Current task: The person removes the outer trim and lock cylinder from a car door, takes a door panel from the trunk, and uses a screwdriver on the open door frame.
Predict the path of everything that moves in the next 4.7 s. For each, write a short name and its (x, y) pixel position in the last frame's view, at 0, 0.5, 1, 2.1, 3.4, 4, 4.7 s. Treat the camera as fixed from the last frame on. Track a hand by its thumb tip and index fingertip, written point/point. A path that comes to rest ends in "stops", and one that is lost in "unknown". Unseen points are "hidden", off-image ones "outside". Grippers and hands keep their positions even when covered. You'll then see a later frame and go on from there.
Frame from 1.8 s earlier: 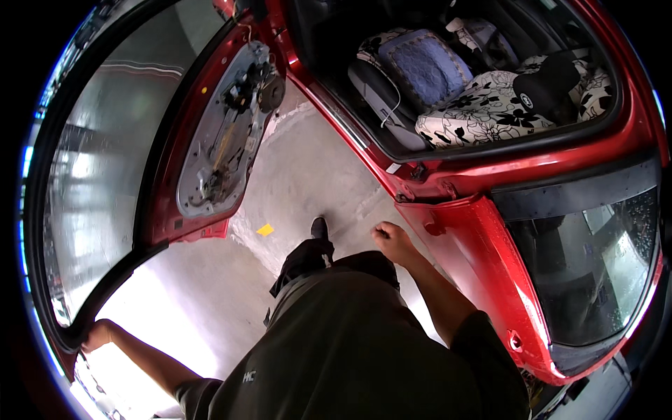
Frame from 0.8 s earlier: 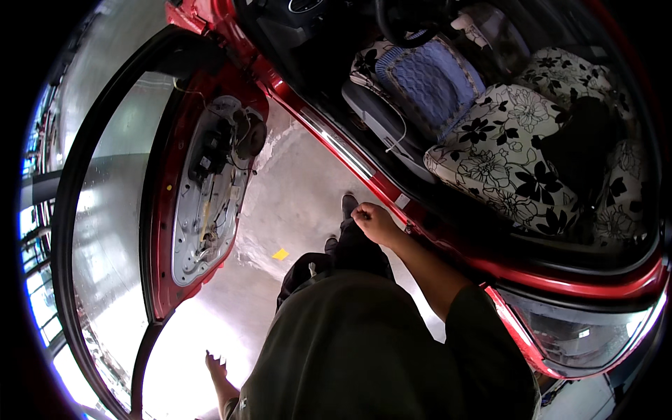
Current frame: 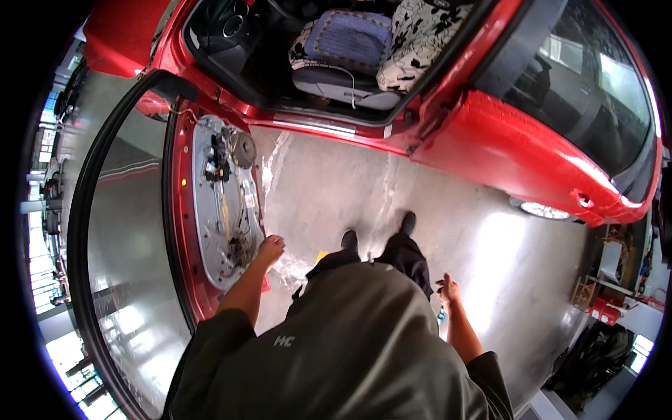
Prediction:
teal-handled screwdriver: (442, 313) (469, 341) (487, 360) (585, 319) hidden (621, 145) (611, 144)
left hand: (284, 238)/(287, 242) (369, 259)/(365, 264) (420, 273)/(413, 272) (593, 248)/(590, 245) (604, 180)/(602, 181) (613, 183)/(611, 181) (579, 169)/(575, 168)
right hand: (448, 274)/(437, 283) (480, 321)/(470, 326) (508, 342)/(499, 342) (592, 312)/(590, 312) (661, 182)/(658, 175) (616, 147)/(616, 148) (602, 137)/(605, 139)

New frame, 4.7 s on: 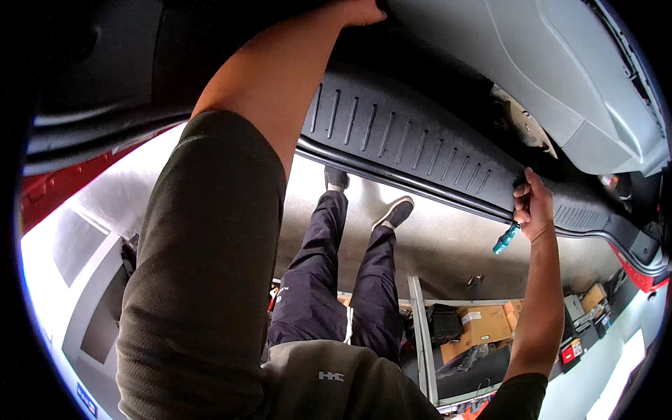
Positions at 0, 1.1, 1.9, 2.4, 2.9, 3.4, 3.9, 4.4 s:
teal-handled screwdriver: (509, 235) (509, 238) (508, 238) (492, 232) (519, 241) (554, 199) (567, 201) (600, 200)
gray door trim panel: (556, 68) (556, 68) (556, 68) (556, 68) (571, 48) (560, 41) (558, 31) (575, 39)
left hand: (384, 8)/(384, 7) (397, 16)/(403, 11) (382, 5)/(377, 0) (568, 5)/(580, 14) unknown
right hand: (530, 169)/(526, 193) (533, 173)/(527, 197) (524, 168)/(513, 189) (506, 161)/(493, 178) (540, 175)/(528, 185) (576, 170)/(571, 163) (589, 178)/(585, 169) (616, 184)/(619, 171)

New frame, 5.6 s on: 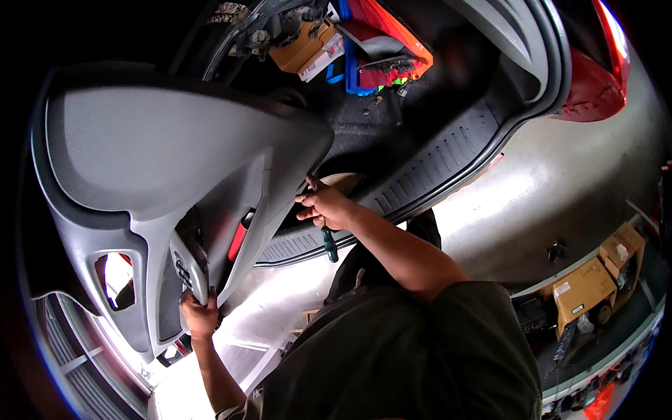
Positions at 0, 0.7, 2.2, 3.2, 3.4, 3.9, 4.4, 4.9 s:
teal-handled screwdriver: (329, 241) hidden (387, 124) (427, 216) (441, 232) (454, 251) (424, 254) hidden
gray door trim panel: (178, 199) (169, 212) (180, 176) (267, 123) (269, 114) (289, 95) (263, 102) (263, 102)
left hand: (211, 289)/(202, 299) (206, 299)/(199, 301) (213, 279)/(200, 286) (261, 197)/(250, 189) (258, 184)/(248, 175) (263, 142)/(251, 125) (303, 245)/(302, 238) (289, 339)/(290, 340)
right hand: (303, 202)/(305, 177) (354, 118)/(359, 118) (379, 89)/(377, 88) (409, 171)/(405, 160) (424, 190)/(420, 182) (439, 212)/(437, 202) (386, 231)/(383, 223) (284, 342)/(283, 339)

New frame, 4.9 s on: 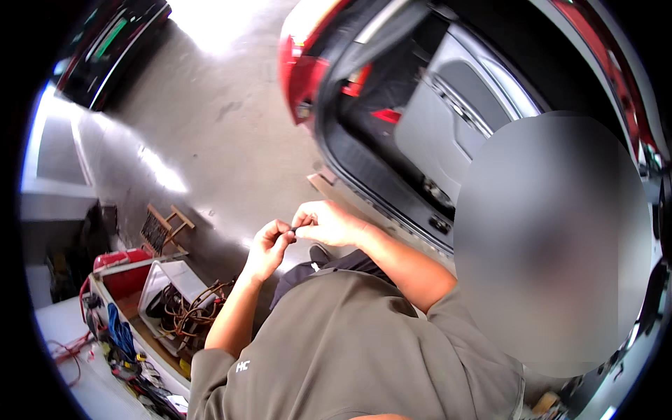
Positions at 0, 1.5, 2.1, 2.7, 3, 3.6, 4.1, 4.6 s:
teal-handled screwdriver: hidden (222, 9) outside outside outside outside outside outside
small lock cylinder part: (293, 231) (218, 13) hidden hidden hidden hidden hidden hidden
left hand: (293, 235)/(292, 237) (217, 16)/(218, 15) outside outside outside outside outside outside
right hand: (302, 232)/(300, 227) (219, 9)/(221, 10) outside (320, 9)/(318, 11) outside outside outside outside

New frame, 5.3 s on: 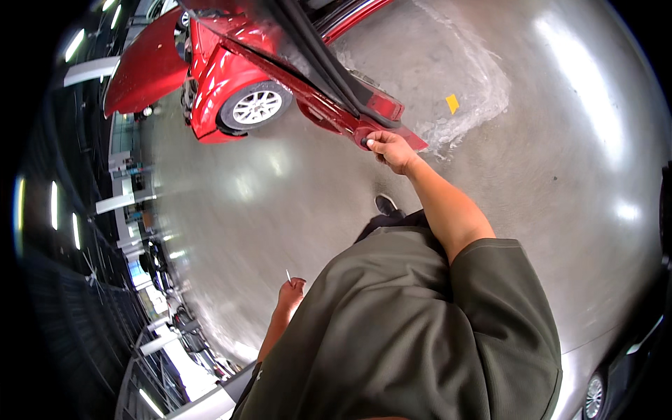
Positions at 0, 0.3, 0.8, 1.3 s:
teal-handled screwdriver: (291, 281) (275, 257) (276, 258) (286, 270)
left hand: (300, 278)/(303, 280) (287, 258)/(291, 261) (287, 261)/(291, 263) (298, 274)/(301, 276)

